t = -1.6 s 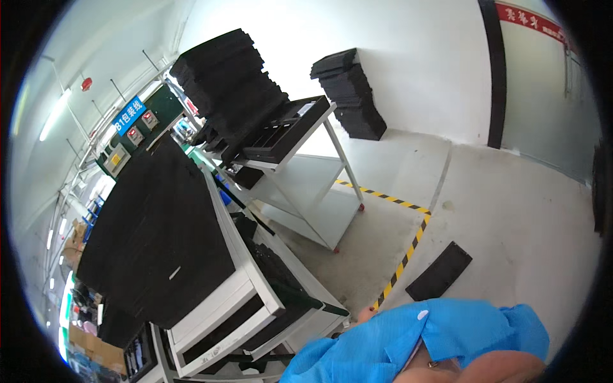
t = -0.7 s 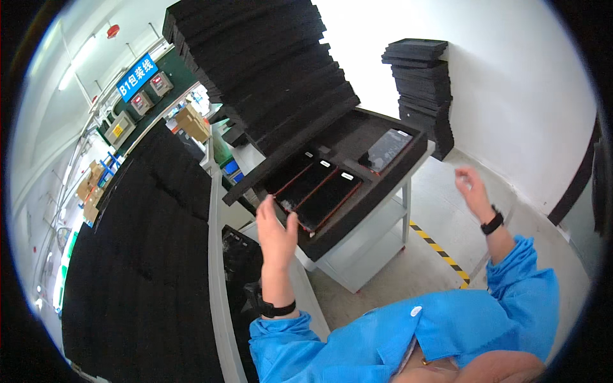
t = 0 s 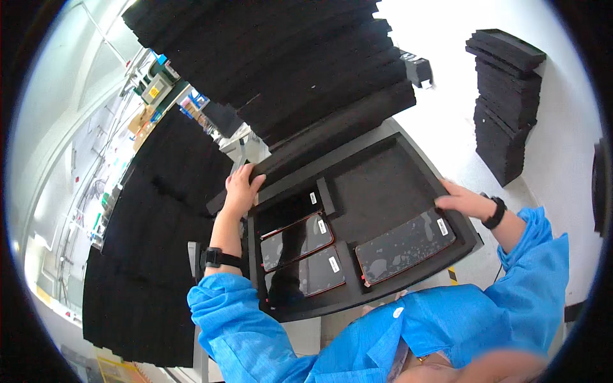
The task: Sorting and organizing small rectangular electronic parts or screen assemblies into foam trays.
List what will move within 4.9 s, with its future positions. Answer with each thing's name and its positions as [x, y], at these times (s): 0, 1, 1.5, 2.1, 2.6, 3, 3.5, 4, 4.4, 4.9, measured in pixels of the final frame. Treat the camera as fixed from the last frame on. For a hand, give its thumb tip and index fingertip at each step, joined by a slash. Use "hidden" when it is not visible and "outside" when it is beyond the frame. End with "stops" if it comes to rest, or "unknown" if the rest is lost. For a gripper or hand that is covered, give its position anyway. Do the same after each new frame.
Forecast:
large black foam tray: [354, 228] [350, 247] [347, 251] [349, 283] [352, 245] stops
four-slot black foam tray: [311, 151] [323, 164] [311, 185] [311, 185] [311, 185] [314, 168] [308, 138] stops
phone screen assembly: [404, 248] [404, 248] [404, 248] [404, 248] [404, 248] [404, 248] [404, 248] [404, 248] [406, 277] [374, 109]
left hand: [268, 182]/[260, 172] [289, 192]/[280, 175] [253, 293]/[253, 282] [233, 351]/[240, 328] [241, 277]/[231, 268] [229, 202]/[224, 199] [245, 202]/[239, 196] [245, 195]/[241, 201] [235, 195]/[241, 198] [240, 197]/[241, 202]
right hand: [436, 201]/[429, 181] [454, 257]/[451, 217] [463, 268]/[448, 259] [501, 264]/[483, 270] [463, 236]/[462, 221] [402, 150]/[400, 133] [406, 142]/[403, 130] [381, 170]/[387, 159] [414, 281]/[419, 250] [369, 103]/[372, 108]

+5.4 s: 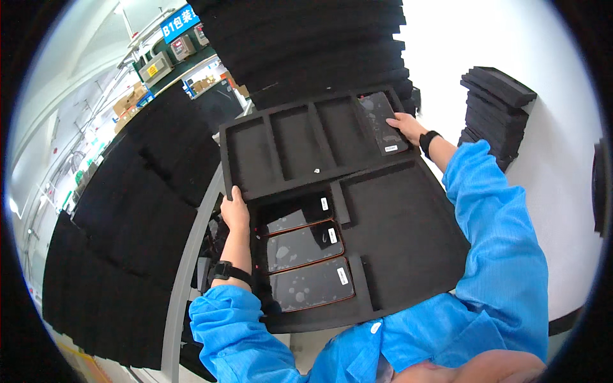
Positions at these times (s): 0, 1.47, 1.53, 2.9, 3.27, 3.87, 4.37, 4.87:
phone screen assembly: [303, 246] [304, 263] [300, 260] [340, 133] stops
phone screen assembly: [296, 214] [296, 214] [296, 214] [285, 217] [294, 225] [300, 130] [295, 149] [295, 144]
phone screen assembly: [310, 284] [310, 284] [310, 284] [310, 284] [310, 284] [310, 284] [310, 284] [304, 298]
right hand: [385, 118]/[384, 120] [298, 267]/[303, 247] [298, 259]/[302, 242] [304, 223]/[313, 197] [300, 230]/[310, 205] [303, 121]/[306, 129] [293, 142]/[292, 117] [311, 307]/[307, 278]

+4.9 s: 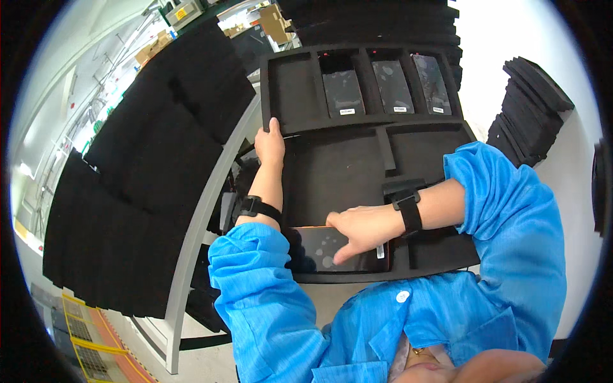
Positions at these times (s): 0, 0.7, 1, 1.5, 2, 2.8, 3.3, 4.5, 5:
large black foam tray: [378, 191] [378, 191] [378, 191] [387, 194] [397, 203] [414, 214] [421, 213] [531, 95] [572, 82]
four-slot black foam tray: [362, 88] [364, 85] [363, 87] [359, 87] [361, 91] [363, 119] [370, 121] stops
phone screen assembly: [337, 249] [291, 90] [294, 96] [307, 131] stops
large black foam tray: hidden hidden hidden hidden hidden hidden hidden [420, 216] [455, 191]
left hand: [273, 119]/[271, 128] [274, 119]/[270, 132] [280, 117]/[273, 132] [273, 118]/[276, 126] [269, 121]/[272, 127] [277, 160]/[264, 166] [252, 267]/[266, 261] [329, 282]/[318, 271] [404, 253]/[381, 253]
right hand: [340, 261]/[340, 228] [294, 87]/[300, 73] [315, 124]/[304, 101] [485, 204]/[497, 179] [483, 246]/[471, 240] [500, 238]/[489, 237] [495, 222]/[482, 225] [579, 211]/[577, 195] [583, 122]/[585, 123]

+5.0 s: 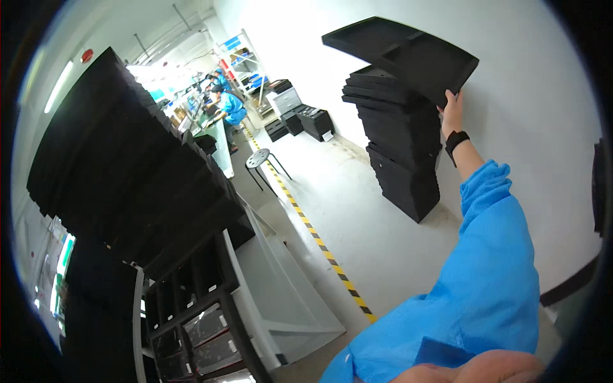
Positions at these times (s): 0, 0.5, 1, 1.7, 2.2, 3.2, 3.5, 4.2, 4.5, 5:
large black foam tray: [404, 53] [405, 70] [375, 90] stops
large black foam tray: [201, 349] [201, 349] [206, 362] [203, 364] [209, 367] [204, 368] [207, 370] [214, 367] stops
left hand: [236, 378]/[236, 375] outside outside outside outside outside outside outside outside outside
right hand: [447, 89]/[455, 84] [431, 83]/[440, 87] [274, 221]/[255, 206] [225, 311]/[221, 292] [226, 314]/[223, 296] [192, 259]/[185, 239] [148, 151]/[146, 121] [339, 380]/outside outside outside

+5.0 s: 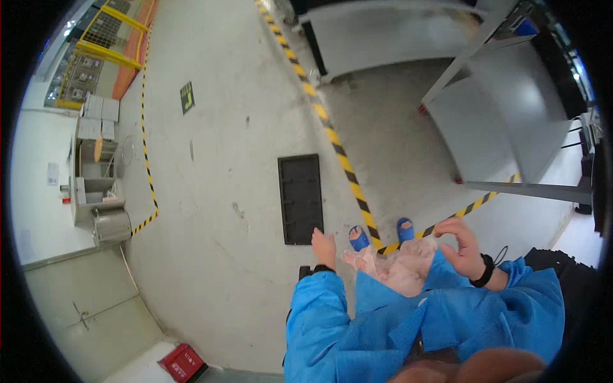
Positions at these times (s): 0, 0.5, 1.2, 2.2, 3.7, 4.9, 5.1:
left hand: [332, 234]/[316, 229] [322, 228]/[320, 228] [336, 212]/[325, 211] unknown
right hand: [440, 252]/[439, 237] [415, 205]/[412, 197] [415, 211]/[414, 198] unknown

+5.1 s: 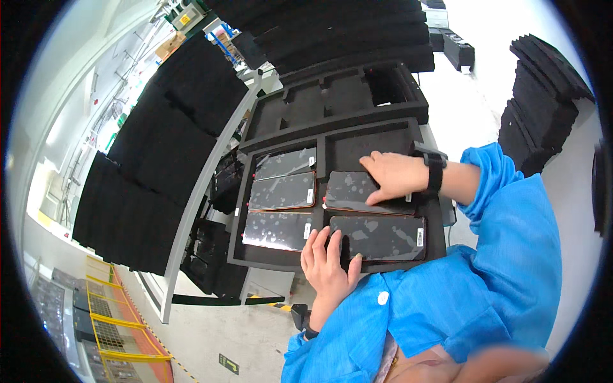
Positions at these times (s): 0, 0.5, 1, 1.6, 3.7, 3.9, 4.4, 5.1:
phone screen assembly: [369, 192] [339, 90] [345, 94] stops
phone screen assembly: [377, 238] [376, 240] [371, 221] [302, 107] [309, 104] stops
phone screen assembly: [284, 163] [284, 163] [284, 163] [284, 163] [285, 153] [257, 141] [269, 121] [270, 112]
left hand: [358, 254]/[338, 233] [357, 251]/[355, 211] [341, 241]/[337, 222] [295, 93]/[295, 92] [250, 146]/[252, 150] [226, 125]/[228, 128] [268, 107]/[247, 106] [278, 124]/[267, 115]
right hand: [370, 195]/[369, 164] [336, 80]/[344, 80] [360, 143]/[354, 114] [356, 140]/[351, 114] [356, 135]/[354, 111] [355, 141]/[351, 115] [361, 139]/[355, 115] [359, 135]/[354, 115]

